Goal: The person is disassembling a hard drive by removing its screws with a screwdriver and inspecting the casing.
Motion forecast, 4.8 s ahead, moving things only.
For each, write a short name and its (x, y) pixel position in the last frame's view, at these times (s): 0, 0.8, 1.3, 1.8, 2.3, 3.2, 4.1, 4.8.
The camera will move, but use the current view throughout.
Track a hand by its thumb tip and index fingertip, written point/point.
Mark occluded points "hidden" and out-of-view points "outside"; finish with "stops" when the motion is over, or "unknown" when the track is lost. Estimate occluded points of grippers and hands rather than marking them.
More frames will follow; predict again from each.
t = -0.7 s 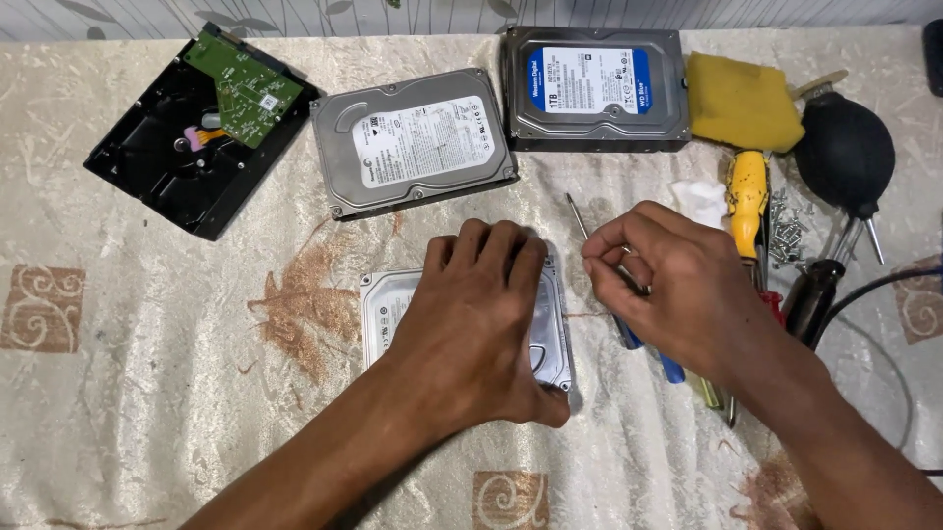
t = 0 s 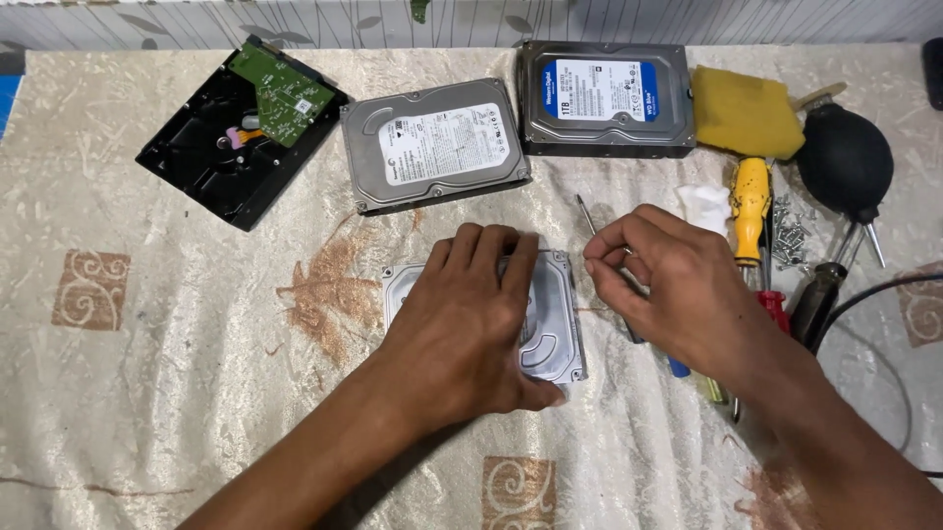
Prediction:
left hand: (555, 408)/(534, 234) (547, 416)/(574, 272) (545, 413)/(575, 268) (542, 427)/(547, 258) (550, 423)/(544, 251) (532, 331)/(514, 201) (501, 295)/(506, 215) (505, 294)/(504, 216)
right hand: (594, 272)/(592, 257) (613, 241)/(614, 231) (607, 245)/(608, 240) (591, 273)/(584, 264) (642, 305)/(562, 262) (603, 299)/(577, 271) (578, 295)/(572, 271) (614, 261)/(581, 245)

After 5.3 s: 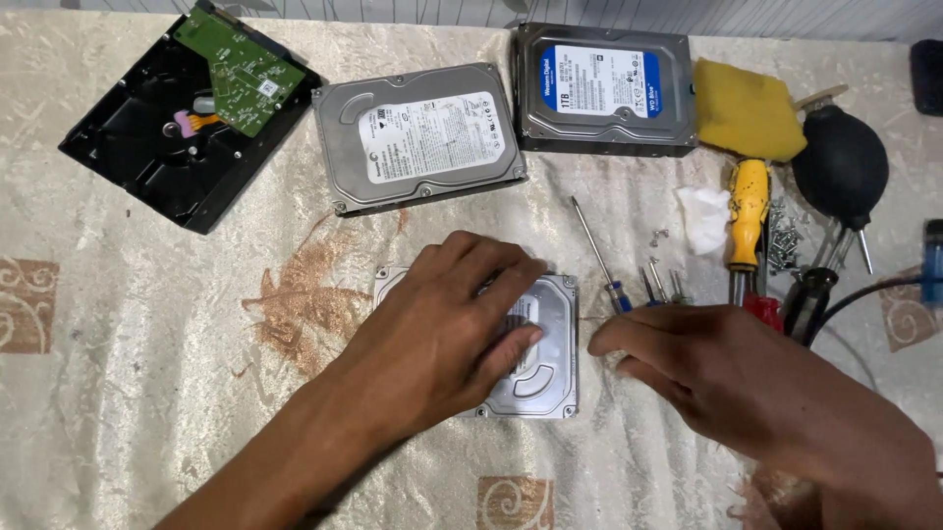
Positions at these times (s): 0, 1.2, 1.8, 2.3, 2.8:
long screwdriver with dark blue handle: (607, 271) (602, 283) (684, 234) (712, 275) (671, 284)
left hand: (540, 334)/(543, 269) (536, 332)/(538, 267) (540, 251)/(569, 177) (562, 312)/(580, 271) (548, 320)/(579, 271)
right hand: (630, 374)/(616, 373) (610, 321)/(648, 325) (702, 277)/(730, 241) (743, 279)/(721, 241) (671, 281)/(685, 251)

